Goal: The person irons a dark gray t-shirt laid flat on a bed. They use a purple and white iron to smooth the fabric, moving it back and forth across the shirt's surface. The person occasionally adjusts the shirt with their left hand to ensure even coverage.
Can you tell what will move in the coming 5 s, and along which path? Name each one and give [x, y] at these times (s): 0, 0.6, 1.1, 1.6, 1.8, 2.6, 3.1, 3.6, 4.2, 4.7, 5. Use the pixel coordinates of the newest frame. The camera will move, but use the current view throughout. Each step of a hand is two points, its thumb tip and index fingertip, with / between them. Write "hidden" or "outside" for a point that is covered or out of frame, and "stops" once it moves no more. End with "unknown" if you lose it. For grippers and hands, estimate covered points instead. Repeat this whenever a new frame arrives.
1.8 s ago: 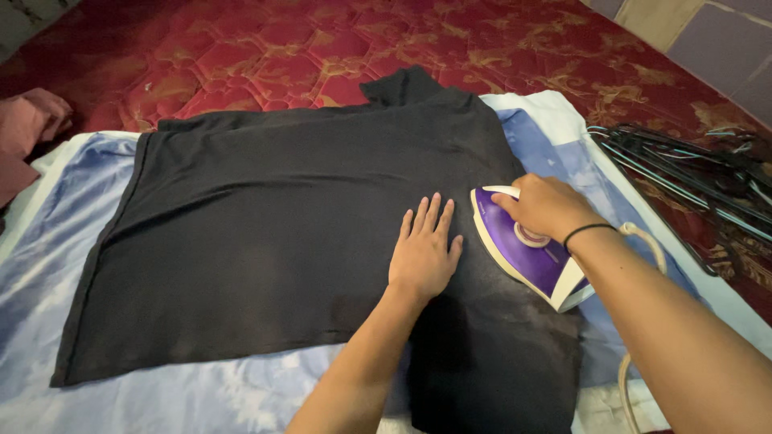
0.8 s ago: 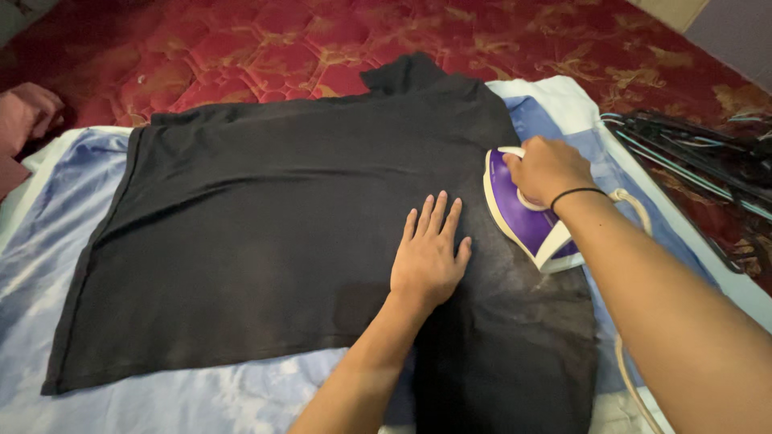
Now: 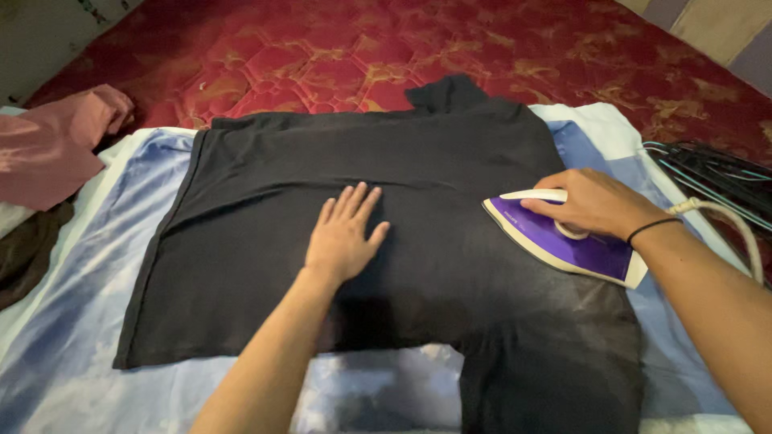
purple and white iron: [567, 239] [488, 215] [447, 195] [468, 215] [474, 232] [475, 249] [471, 222] [505, 252] [518, 257] [520, 221] [562, 234]
left hand: [386, 226]/[374, 187] [359, 224]/[342, 188] [351, 227]/[340, 191] [351, 230]/[340, 194] [351, 234]/[340, 196] [417, 248]/[407, 210] [440, 239]/[421, 197] [446, 238]/[428, 198] stops
right hand: [525, 205]/[536, 211] [449, 192]/[464, 191] [413, 165]/[435, 159] [429, 186]/[447, 185] [430, 208]/[453, 210] [437, 215]/[465, 208] [440, 183]/[459, 179] [462, 214]/[479, 210] [481, 217]/[507, 212] [492, 182]/[517, 182] [527, 191]/[552, 191]

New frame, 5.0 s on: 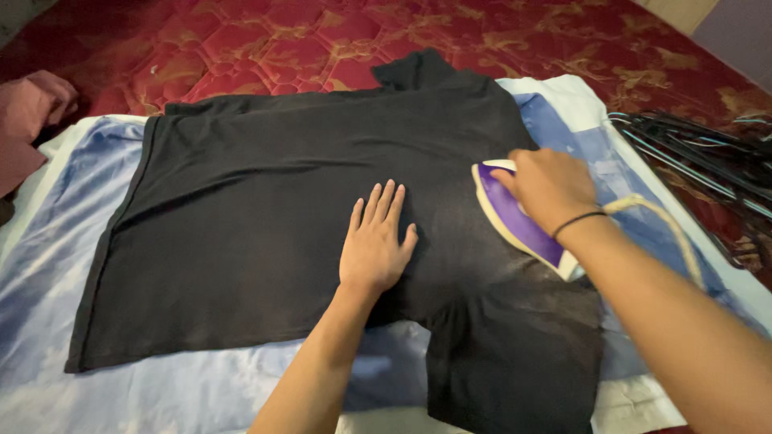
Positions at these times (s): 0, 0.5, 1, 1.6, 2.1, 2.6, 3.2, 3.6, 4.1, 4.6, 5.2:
purple and white iron: [527, 217] [554, 232] [564, 287] [548, 265] [538, 229] [546, 212] [515, 249] [467, 256] [368, 267] [255, 294] [215, 271]
left hand: [413, 227]/[397, 185] [414, 227]/[399, 187] [472, 253]/[459, 210] [513, 272]/[485, 219] [517, 277]/[481, 219] [503, 271]/[476, 218] [383, 265]/[360, 218] [308, 265]/[283, 219] [225, 270]/[195, 225] [134, 288]/[107, 244] [110, 298]/[80, 254]
right hand: [492, 175]/[517, 174] [516, 187]/[530, 192] [512, 243]/[528, 251] [518, 218]/[546, 217] [513, 186]/[538, 183] [519, 169]/[539, 169] [469, 220]/[495, 229] [416, 232]/[443, 237] [312, 240]/[345, 249] [193, 279]/[240, 275] [155, 234]/[202, 224]

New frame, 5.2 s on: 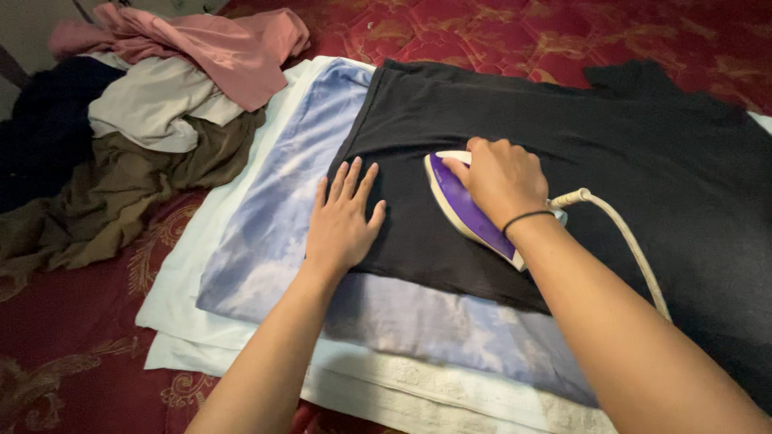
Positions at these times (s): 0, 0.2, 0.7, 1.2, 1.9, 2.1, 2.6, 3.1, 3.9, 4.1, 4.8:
purple and white iron: [476, 207] [482, 208] [486, 222] [474, 207] [476, 189] [472, 191] [457, 166] [472, 175] [463, 247] [455, 257] [418, 236]
left hand: [383, 206]/[371, 164] [383, 206]/[371, 165] [355, 148]/[366, 151] [346, 139]/[350, 133] [360, 142]/[373, 144] [354, 138]/[365, 135] [346, 132]/[355, 123] [370, 144]/[354, 116] [348, 216]/[333, 176] stops
right hand: [444, 162]/[474, 164] [447, 163]/[467, 164] [449, 193]/[464, 206] [447, 166]/[468, 164] [440, 153]/[454, 154] [435, 162]/[452, 162] [423, 133]/[448, 127] [436, 135]/[456, 132] [412, 222]/[436, 222] [404, 239]/[432, 241] [373, 206]/[404, 200]

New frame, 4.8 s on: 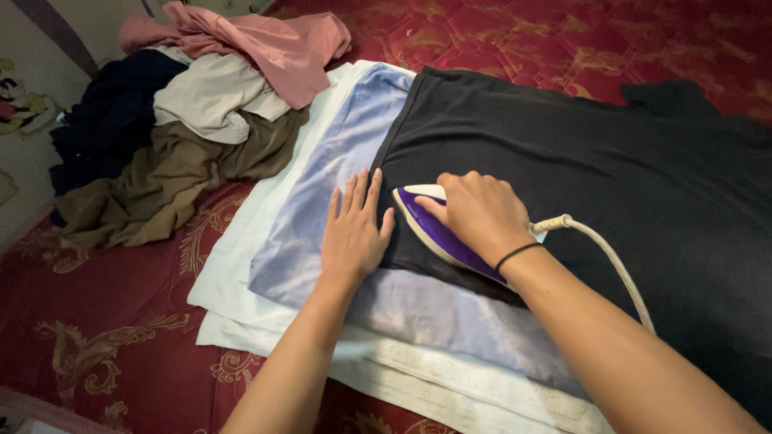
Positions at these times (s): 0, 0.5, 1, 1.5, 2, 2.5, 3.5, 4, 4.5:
purple and white iron: [458, 231] [447, 201] [459, 205] [447, 239] [484, 253] [544, 274] [483, 255] [452, 235] [440, 214]
left hand: [392, 212]/[375, 171] [390, 213]/[376, 172] [365, 201]/[373, 182] [364, 209]/[376, 175] [370, 210]/[379, 177] [372, 211]/[378, 176] [367, 208]/[362, 168] [365, 212]/[374, 168] [363, 214]/[375, 173]
right hand: [418, 201]/[447, 197] [413, 166]/[443, 160] [417, 168]/[438, 172] [393, 216]/[421, 218] [432, 231]/[459, 232] [493, 247]/[513, 252] [436, 227]/[464, 222] [412, 207]/[443, 199] [403, 182]/[436, 178]

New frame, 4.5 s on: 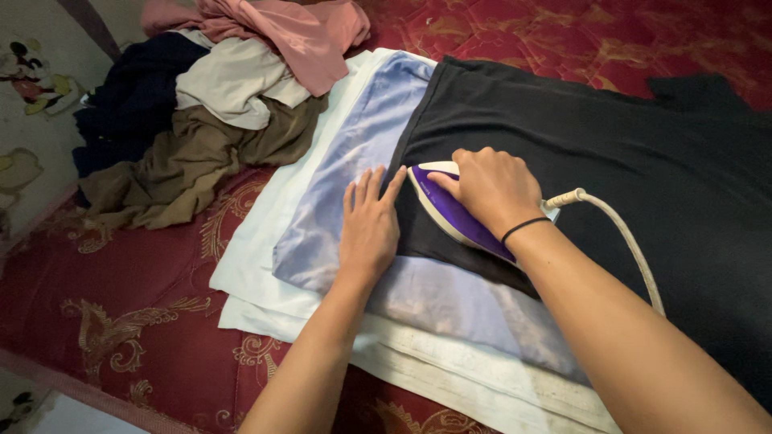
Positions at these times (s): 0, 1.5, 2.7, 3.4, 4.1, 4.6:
purple and white iron: [466, 210] [463, 209] [471, 220] [549, 243] [621, 265] [589, 236]
left hand: [386, 208]/[400, 166] [389, 205]/[389, 166] [394, 203]/[401, 160] [404, 205]/[412, 175] [484, 197]/[484, 158] [521, 217]/[511, 179]
right hand: [430, 176]/[463, 172] [427, 177]/[454, 168] [427, 193]/[451, 198] [507, 216]/[526, 208] [576, 231]/[598, 224] [552, 201]/[581, 195]

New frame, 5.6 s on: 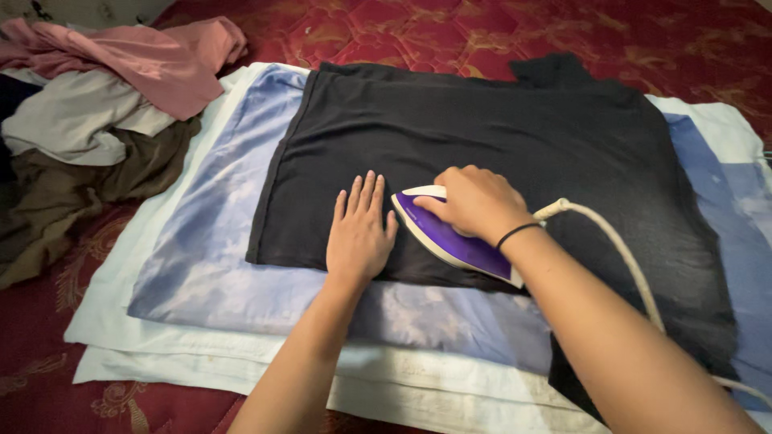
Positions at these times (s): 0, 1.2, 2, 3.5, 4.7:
purple and white iron: [458, 234] [516, 206] [560, 247] [602, 246] [581, 207]
left hand: [393, 214]/[377, 177] [396, 212]/[384, 174] [459, 208]/[451, 175] [506, 228]/[497, 187] [542, 217]/[530, 177]
right hand: [417, 203]/[442, 196] [481, 170]/[505, 170] [517, 213]/[540, 209] [554, 211]/[576, 206] [556, 169]/[586, 168]

